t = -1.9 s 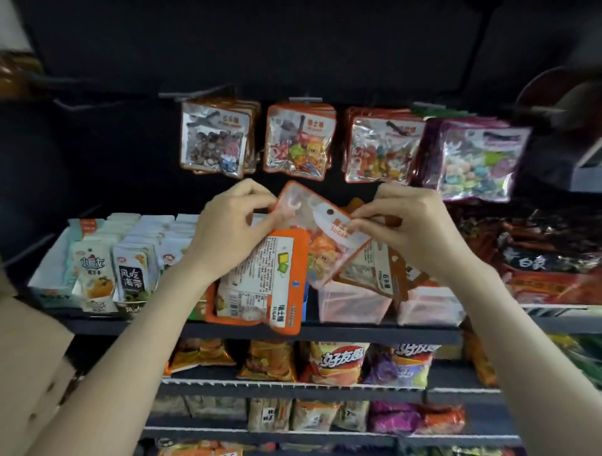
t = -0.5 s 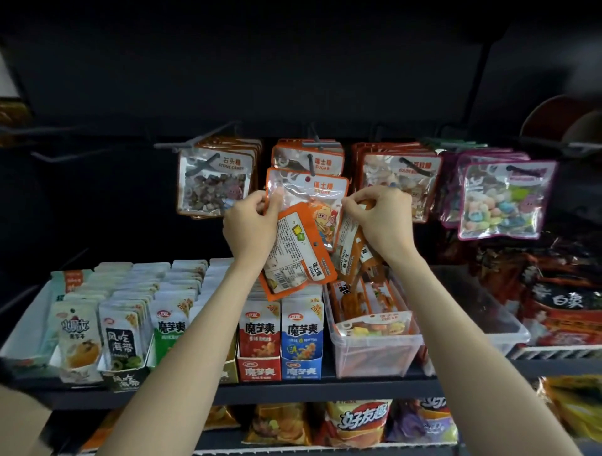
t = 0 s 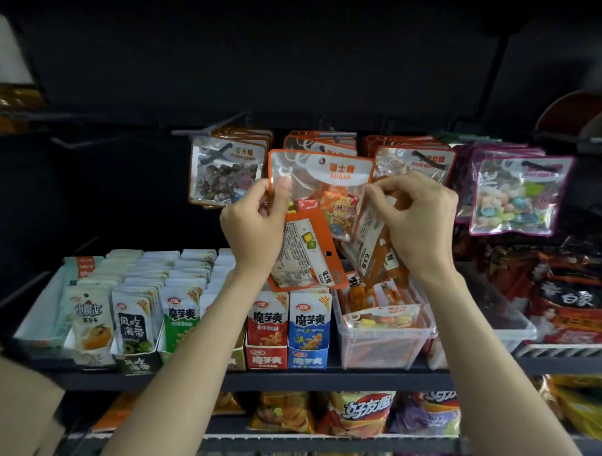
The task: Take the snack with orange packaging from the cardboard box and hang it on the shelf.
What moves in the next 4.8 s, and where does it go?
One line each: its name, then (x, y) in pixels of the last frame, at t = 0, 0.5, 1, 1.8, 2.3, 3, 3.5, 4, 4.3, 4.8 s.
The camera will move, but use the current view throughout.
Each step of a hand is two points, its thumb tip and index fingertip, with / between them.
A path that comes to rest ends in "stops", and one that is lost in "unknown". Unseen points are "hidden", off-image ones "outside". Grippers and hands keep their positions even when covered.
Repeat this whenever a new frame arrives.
orange-edged Swiss candy pouch: (320, 191) (322, 178) stops
orange-edged Swiss candy pouch: (303, 249) (307, 234) (298, 244) (323, 257) (399, 328) (402, 313) (387, 277) (329, 201) (321, 205) (326, 204)
orange-edged stone candy pouch: (370, 240) (357, 224) (369, 249) (381, 306) (362, 270) (341, 281) (313, 286) (247, 242) (241, 243) (232, 255)
left hand: (286, 175)/(275, 212) (294, 163)/(283, 194) (256, 173)/(248, 184) (333, 169)/(323, 185) (378, 346)/(355, 287) (369, 322)/(348, 306) (338, 303)/(305, 270) (252, 257)/(216, 235) (240, 258)/(210, 235) (228, 270)/(202, 249)
right hand: (372, 184)/(372, 188) (361, 173)/(362, 176) (377, 205)/(380, 206) (359, 248)/(361, 242) (395, 267)/(397, 264) (450, 333)/(428, 290) (402, 284)/(406, 267) (346, 204)/(356, 172) (338, 204)/(350, 174) (344, 202)/(355, 176)

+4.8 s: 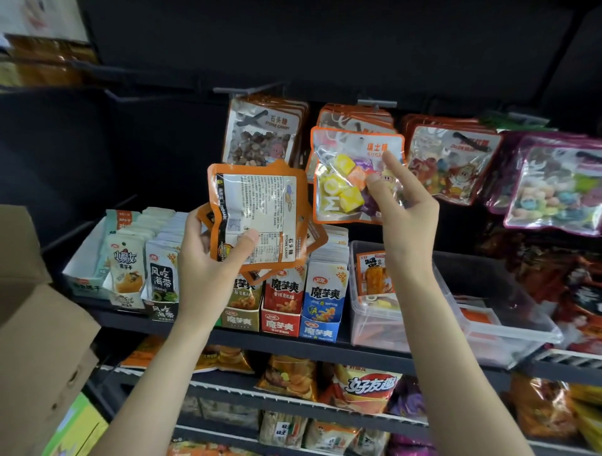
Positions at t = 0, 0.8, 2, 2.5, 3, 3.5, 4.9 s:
orange-edged Swiss candy pouch: (356, 177) (360, 171) (359, 155) stops
orange-edged stone candy pouch: (259, 216) (253, 223) (294, 264) (307, 270) (262, 201) (239, 160) (250, 143)
orange-edged stone candy pouch: (310, 237) (308, 240) (270, 318) (273, 295) (253, 271) (226, 224) (174, 200)
orange-edged stone candy pouch: hidden hidden hidden hidden hidden (223, 254) (179, 252)
left hand: (254, 230)/(231, 207) (256, 237)/(229, 219) (281, 312)/(259, 273) (285, 322)/(261, 282) (252, 236)/(240, 219) (214, 177)/(212, 199) (153, 189)/(163, 199)
right hand: (374, 176)/(389, 151) (370, 169)/(390, 143) (310, 272)/(334, 270) (292, 290)/(312, 270) (258, 233)/(273, 199) (237, 178)/(265, 142) (260, 170)/(265, 134)

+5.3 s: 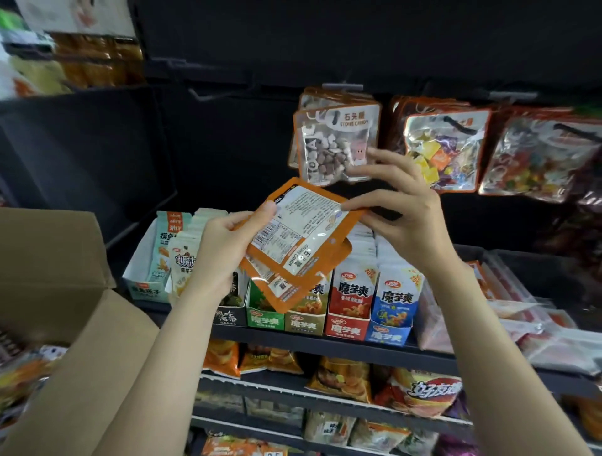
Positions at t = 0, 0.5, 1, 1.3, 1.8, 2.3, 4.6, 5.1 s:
orange-edged stone candy pouch: (301, 228) (339, 168) (332, 145) (337, 142) (337, 142) hidden hidden hidden
orange-edged stone candy pouch: (287, 282) (263, 228) (279, 221) (277, 229) (336, 183) (334, 161) hidden hidden
left hand: (274, 204)/(281, 223) (261, 198)/(256, 201) (274, 196)/(267, 200) (248, 202)/(254, 206) (266, 148)/(257, 125) (329, 166)/(304, 125) unknown
right hand: (348, 207)/(342, 201) (375, 126)/(376, 107) (352, 130)/(355, 117) (350, 186)/(340, 150) (363, 142)/(378, 127) (363, 132)/(357, 118) (3, 370)/outside outside

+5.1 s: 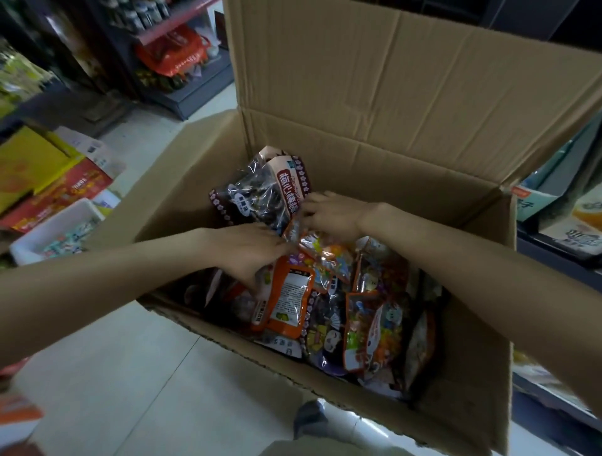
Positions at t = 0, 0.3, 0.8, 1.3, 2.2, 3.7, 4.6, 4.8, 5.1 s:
orange vitamin C gummy pouch: hidden hidden hidden (418, 215) outside outside hidden hidden hidden
right hand: (318, 240)/(296, 225) (307, 250)/(291, 212) (355, 208)/(349, 185) outside outside unknown

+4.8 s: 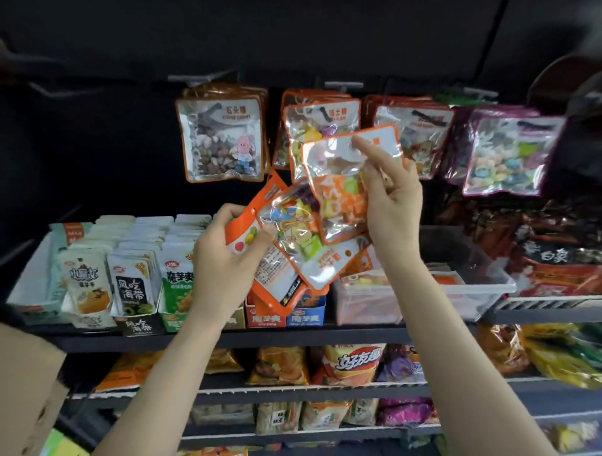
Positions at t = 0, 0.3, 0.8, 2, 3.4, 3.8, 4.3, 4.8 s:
orange-edged Swiss candy pouch: (350, 183) (329, 159) (322, 142) (318, 117) hidden hidden hidden hidden
orange-edged Swiss candy pouch: (309, 237) (289, 215) (279, 233) (338, 180) (322, 143) stops
orange vitamin C gummy pouch: (268, 256) (253, 240) (232, 261) (219, 259) (288, 251) (333, 239) (401, 220) (343, 195)
orange-edged Swiss candy pouch: hidden hidden hidden hidden hidden (309, 290) (256, 264) (289, 282)
orange candy pouch with black stripe: hidden hidden hidden hidden hidden (279, 231) (273, 215) (339, 245)
left hand: (273, 220)/(261, 224) (258, 205)/(245, 207) (233, 231)/(221, 230) (223, 243)/(208, 220) (287, 242)/(279, 224) (290, 271)/(277, 232) (230, 211)/(229, 204) (295, 207)/(302, 213)
right hand: (370, 162)/(358, 136) (320, 140)/(333, 114) (324, 139)/(333, 118) (361, 155)/(368, 137) (288, 259)/(318, 224) (342, 247)/(352, 246) (402, 233)/(429, 224) (360, 225)/(355, 208)

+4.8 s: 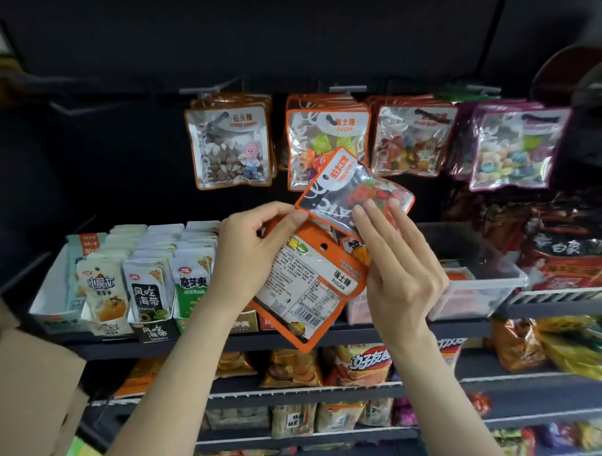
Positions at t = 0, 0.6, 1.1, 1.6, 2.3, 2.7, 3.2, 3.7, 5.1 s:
orange vitamin C gummy pouch: (353, 196) (305, 198) (446, 190) (459, 165) (409, 149) (438, 140) stops
orange-edged Swiss candy pouch: (303, 282) (273, 254) (370, 235) (404, 224) (387, 221) (415, 232) (432, 237) (451, 238) (369, 195)
orange candy pouch with black stripe: (350, 244) hidden hidden hidden hidden (437, 197) (412, 184) (430, 197) (412, 254)
left hand: (306, 209)/(312, 214) (311, 198)/(307, 204) (407, 164)/(397, 181) (429, 155)/(414, 164) (378, 149)/(380, 158) (398, 164)/(403, 162) (389, 164)/(397, 151) (433, 188)/(436, 189) (366, 209)/(326, 193)
right hand: (370, 224)/(364, 208) (364, 191)/(380, 147) (459, 163)/(478, 153) (477, 136)/(480, 118) (429, 124)/(430, 114) (438, 221)/(437, 202) (450, 222)/(465, 189) (431, 221)/(430, 193) (411, 196)/(410, 199)

